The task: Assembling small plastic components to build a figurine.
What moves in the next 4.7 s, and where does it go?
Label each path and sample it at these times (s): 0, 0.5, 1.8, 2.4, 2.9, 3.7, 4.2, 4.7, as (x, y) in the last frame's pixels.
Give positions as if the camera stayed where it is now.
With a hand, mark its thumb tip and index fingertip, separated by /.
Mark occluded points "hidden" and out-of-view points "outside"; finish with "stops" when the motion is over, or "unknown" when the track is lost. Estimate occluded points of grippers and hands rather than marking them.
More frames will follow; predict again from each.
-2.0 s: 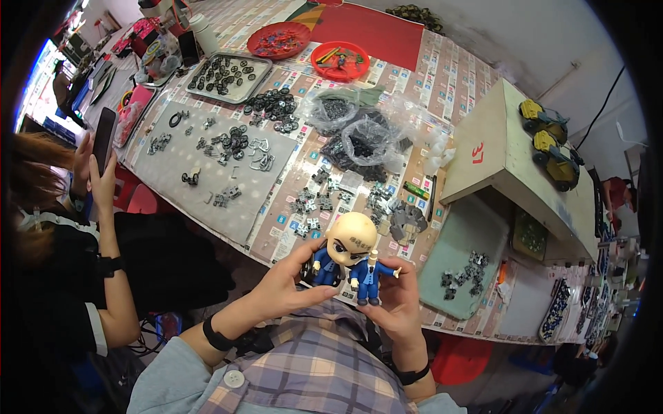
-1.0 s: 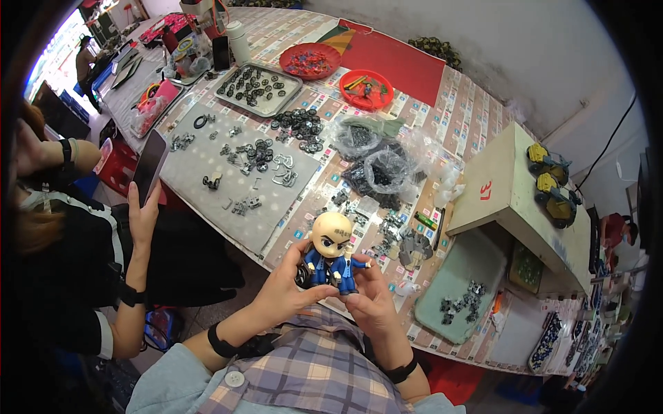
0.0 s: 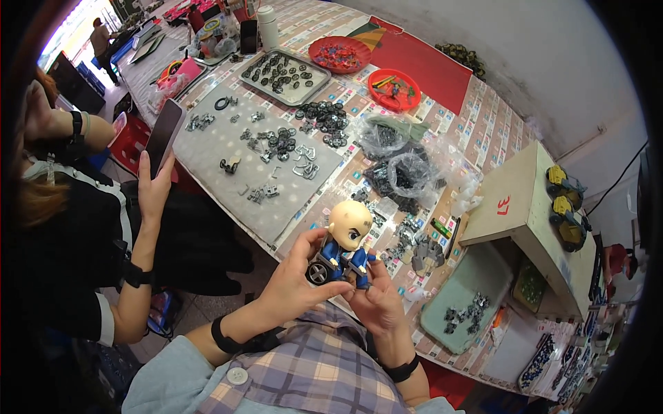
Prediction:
bald big-headed figurine in wheelchair: (338, 243) (346, 246) (287, 212) (282, 207) (280, 207) (284, 206) stops
headless blue-suited figurine body: (359, 265) (364, 266) (364, 263) (371, 267) stops
left hand: (349, 288)/(326, 231) (355, 287)/(335, 232) (299, 243)/(278, 206) (285, 227)/(272, 202) (283, 225)/(274, 206) (289, 227)/(278, 204) (292, 230)/(281, 205) (292, 234)/(279, 210)
right hand: (371, 290)/(363, 247) (373, 288)/(365, 248) (374, 282)/(365, 251) (380, 286)/(372, 253) (381, 286)/(374, 252) stops

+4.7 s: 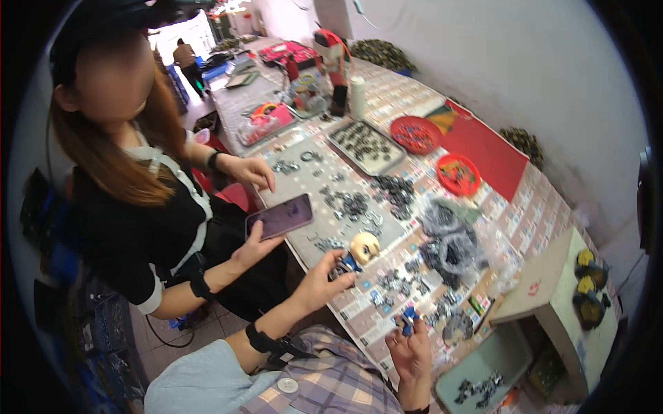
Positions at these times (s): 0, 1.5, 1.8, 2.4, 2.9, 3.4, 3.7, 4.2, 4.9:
bald big-headed figurine in wheelchair: (354, 258) (374, 287) (388, 299) (398, 312) (397, 314) (400, 317) (403, 319) (404, 319) (397, 308)
headless blue-suited figurine body: (408, 320) (402, 324) (405, 330) (405, 335) (417, 340) (411, 345) (409, 346) (406, 345) (406, 342)
left hand: (355, 278)/(347, 258) (367, 310)/(363, 278) (378, 324)/(377, 289) (386, 337)/(389, 298) (383, 337)/(386, 304) (385, 345)/(390, 306) (389, 350)/(395, 306) (390, 352)/(394, 305) (390, 338)/(388, 296)
right hand: (413, 340)/(415, 312) (405, 343)/(409, 316) (409, 348)/(413, 317) (409, 355)/(415, 322) (418, 362)/(426, 328) (410, 368)/(420, 333) (408, 368)/(419, 333) (406, 366)/(415, 332) (419, 362)/(407, 326)

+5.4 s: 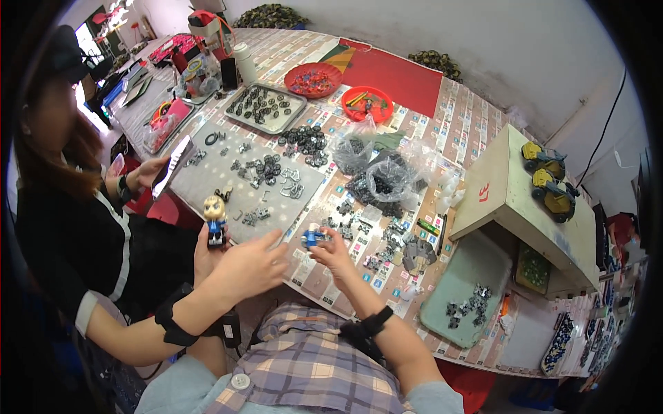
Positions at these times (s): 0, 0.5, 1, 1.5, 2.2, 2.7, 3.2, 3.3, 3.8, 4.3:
bald big-headed figurine in wheelchair: (214, 220) (208, 218) hidden hidden hidden (192, 171) stops
headless blue-suited figurine body: (313, 237) (239, 220) (243, 223) (239, 225) (207, 199) (210, 198) hidden hidden hidden hidden
left hand: (252, 262)/(271, 251) (203, 224)/(221, 220) (202, 237)/(213, 234) (241, 225)/(246, 223) (209, 200)/(202, 201) (215, 206)/(208, 205) (278, 247)/(280, 239) (318, 275)/(324, 265) (351, 328)/(361, 316) (345, 328)/(357, 326)
right hand: (310, 248)/(318, 229) (240, 227)/(246, 213) (244, 229)/(252, 217) (243, 238)/(249, 216) (334, 251)/(337, 245) (333, 245)/(336, 240) (317, 274)/(315, 268) (309, 292)/(307, 285) (325, 340)/(319, 337) (323, 327)/(322, 329)

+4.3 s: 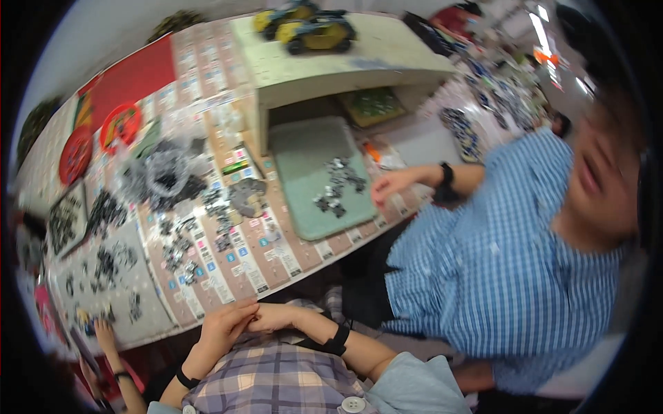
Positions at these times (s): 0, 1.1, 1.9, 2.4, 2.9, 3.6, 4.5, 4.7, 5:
left hand: (252, 319)/(256, 308) (278, 349)/(286, 344) (289, 345)/(291, 339) (291, 355)/(303, 349) (297, 360)/(309, 341) (282, 345)/(291, 338) (279, 348)/(284, 344) (278, 347)/(280, 345) (279, 348)/(278, 344)
right hand: (246, 331)/(249, 331) (272, 351)/(265, 347) (288, 344)/(280, 336) (269, 342)/(265, 337) (264, 357)/(257, 356) (276, 353)/(264, 345) (273, 361)/(261, 352) (273, 361)/(262, 353) (274, 359)/(268, 350)

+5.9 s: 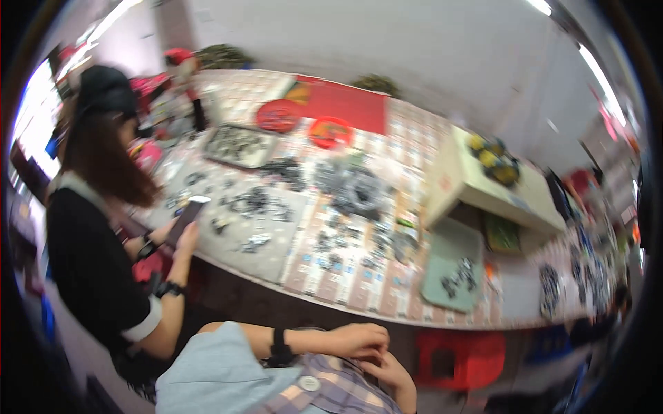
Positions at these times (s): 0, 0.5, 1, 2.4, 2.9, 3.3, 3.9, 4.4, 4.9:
left hand: (378, 356)/(378, 350) (371, 348)/(372, 342) (369, 353)/(370, 347) (393, 342)/(392, 336) (398, 310)/(397, 305) (402, 304)/(408, 297) (421, 311)/(423, 306) (424, 308)/(423, 304) (427, 303)/(423, 299)
right hand: (359, 367)/(355, 357) (358, 359)/(354, 343) (356, 360)/(352, 349) (376, 353)/(371, 350) (382, 321)/(377, 316) (389, 318)/(381, 313) (407, 328)/(399, 321) (410, 325)/(402, 318) (411, 320)/(403, 308)

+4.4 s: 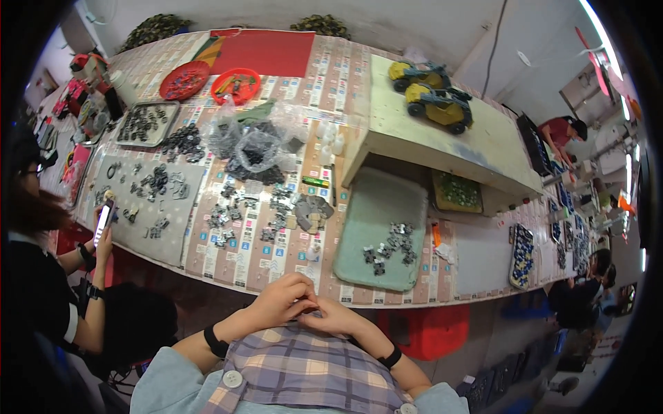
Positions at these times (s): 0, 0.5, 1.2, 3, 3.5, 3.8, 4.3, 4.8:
left hand: (313, 305)/(311, 300) (314, 301)/(310, 294) (303, 300)/(304, 293) (261, 286)/(259, 260) (225, 274)/(224, 250) (207, 266)/(208, 243) (201, 248)/(203, 237) (217, 250)/(219, 242)
right hand: (301, 322)/(296, 311) (304, 315)/(296, 298) (305, 305)/(295, 282) (274, 247)/(269, 226) (248, 237)/(250, 216) (239, 228)/(246, 210) (233, 239)/(232, 214) (233, 247)/(221, 230)

